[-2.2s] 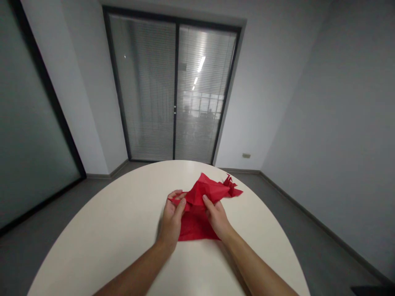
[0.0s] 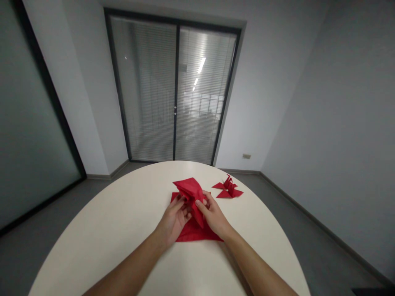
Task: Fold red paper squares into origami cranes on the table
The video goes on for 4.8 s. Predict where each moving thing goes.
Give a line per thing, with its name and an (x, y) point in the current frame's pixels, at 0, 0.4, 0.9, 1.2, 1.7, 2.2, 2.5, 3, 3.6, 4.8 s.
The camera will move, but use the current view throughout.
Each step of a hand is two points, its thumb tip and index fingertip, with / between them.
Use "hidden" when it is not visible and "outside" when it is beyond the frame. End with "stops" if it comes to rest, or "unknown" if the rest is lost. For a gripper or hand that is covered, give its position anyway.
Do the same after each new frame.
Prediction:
left hand: (187, 199)/(185, 197) (190, 200)/(185, 194) (191, 200)/(188, 196) (191, 201)/(191, 199) (191, 200)/(191, 198) (189, 201)/(191, 199) (189, 201)/(192, 198) (182, 195)/(191, 196) (187, 200)/(192, 199) (187, 207)/(190, 200)
right hand: (197, 200)/(195, 192) (199, 201)/(198, 190) (203, 209)/(196, 207) (206, 210)/(199, 209) (194, 207)/(206, 186) (198, 202)/(210, 182) (198, 200)/(203, 186) (204, 196)/(202, 191) (200, 199)/(204, 195) (208, 198)/(207, 199)

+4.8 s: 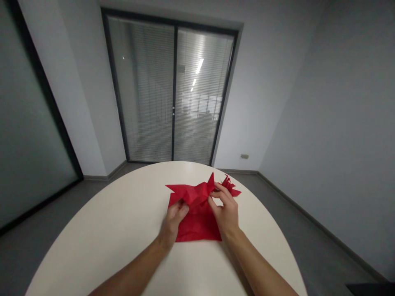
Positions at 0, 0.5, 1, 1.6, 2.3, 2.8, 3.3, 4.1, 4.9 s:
red origami paper: (193, 195) (192, 199) (191, 202) (193, 204) (193, 208) (195, 208) (196, 205) (201, 206) (198, 211)
flat red paper square: (197, 222) (197, 222) (197, 222) (197, 222) (197, 231) (196, 252) stops
left hand: (190, 206)/(192, 199) (194, 210)/(189, 202) (185, 198)/(186, 204) (194, 208)/(189, 201) (185, 204)/(184, 200) (185, 196)/(185, 195) (196, 202)/(196, 195) (184, 202)/(181, 204) (181, 205)/(183, 202)
right hand: (210, 196)/(209, 198) (207, 200)/(203, 200) (200, 204)/(195, 203) (205, 199)/(203, 200) (212, 198)/(204, 196) (202, 203)/(197, 189) (192, 212)/(193, 187) (216, 188)/(216, 182) (215, 195)/(214, 182)

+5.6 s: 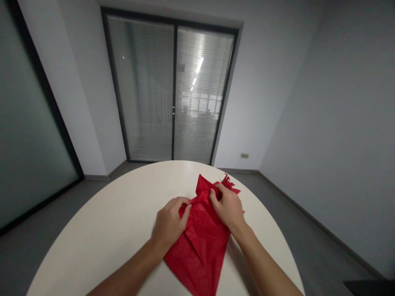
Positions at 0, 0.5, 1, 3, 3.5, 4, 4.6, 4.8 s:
red origami paper: (202, 215) (200, 216) (196, 229) (194, 251) stops
flat red paper square: (196, 260) (187, 268) stops
red origami crane: (235, 190) (235, 190) (235, 190) (235, 190) (235, 190) (226, 196) (195, 193) (195, 198)
left hand: (187, 206)/(190, 206) (182, 198)/(180, 200) (175, 217)/(179, 210) (243, 211)/(240, 210) (243, 200)/(244, 197) (228, 209)/(235, 206) (201, 227)/(206, 213) (201, 226)/(207, 214)
right hand: (213, 190)/(213, 194) (215, 188)/(215, 193) (208, 200)/(208, 197) unknown

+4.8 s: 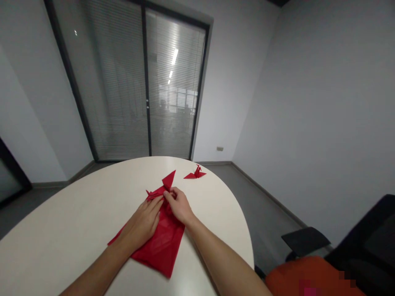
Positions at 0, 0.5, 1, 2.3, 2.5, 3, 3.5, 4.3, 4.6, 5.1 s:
red origami crane: (162, 188) (171, 188) (165, 195) (158, 198) (162, 195) (156, 195) (155, 201) (157, 203) (159, 202) (157, 195)
left hand: (157, 212)/(165, 199) (147, 210)/(158, 204) (139, 195)/(142, 190) (142, 194)/(142, 196) (139, 194)/(137, 186) (139, 193)/(138, 189) (132, 192)/(135, 190) (134, 193)/(138, 196) (139, 193)/(140, 197) (137, 192)/(138, 192)
right hand: (165, 190)/(165, 193) (158, 183)/(158, 185) (142, 193)/(141, 194) (143, 197)/(151, 197) (145, 193)/(148, 192) (142, 199)/(144, 184) (148, 200)/(142, 195) (154, 195)/(144, 199) (151, 198)/(142, 195) (147, 195)/(145, 190)

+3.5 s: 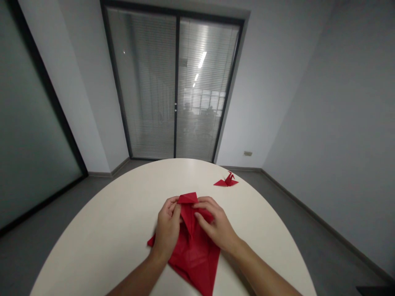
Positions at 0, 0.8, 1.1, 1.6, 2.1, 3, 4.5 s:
left hand: (182, 202)/(182, 199) (183, 203)/(186, 206) (188, 204)/(187, 207) (187, 203)/(184, 201) (188, 207)/(185, 202) (188, 204)/(188, 201) (185, 205)/(186, 206)
right hand: (198, 213)/(193, 207) (204, 209)/(194, 212) (201, 212)/(193, 207) (196, 207)/(193, 201) (201, 208)/(193, 203) (199, 206)/(194, 202) (208, 205)/(204, 198)

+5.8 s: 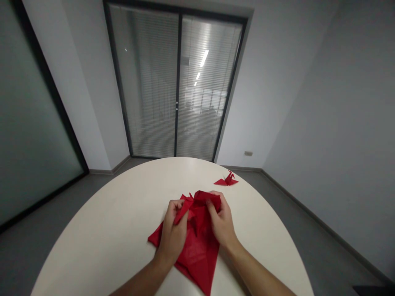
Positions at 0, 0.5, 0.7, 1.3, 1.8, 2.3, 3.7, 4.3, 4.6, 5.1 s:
red origami crane: (197, 207) (192, 211) (189, 212) (196, 212) (195, 210) (192, 212) (193, 211) (194, 212) (197, 216) (198, 215)
left hand: (188, 207)/(186, 209) (184, 208)/(182, 193) (185, 211)/(184, 193) (189, 219)/(197, 206) (189, 216)/(198, 203) (190, 216)/(193, 203) (191, 203)/(187, 207) (187, 199)/(185, 203) (188, 198)/(184, 205) (190, 201)/(186, 208)
right hand: (209, 199)/(208, 197) (206, 211)/(206, 206) (206, 234)/(197, 195) (205, 198)/(203, 204) (202, 203)/(202, 196) (200, 211)/(203, 195) (202, 208)/(201, 207) (209, 212)/(201, 208) (211, 212)/(199, 206) (211, 208)/(202, 205)

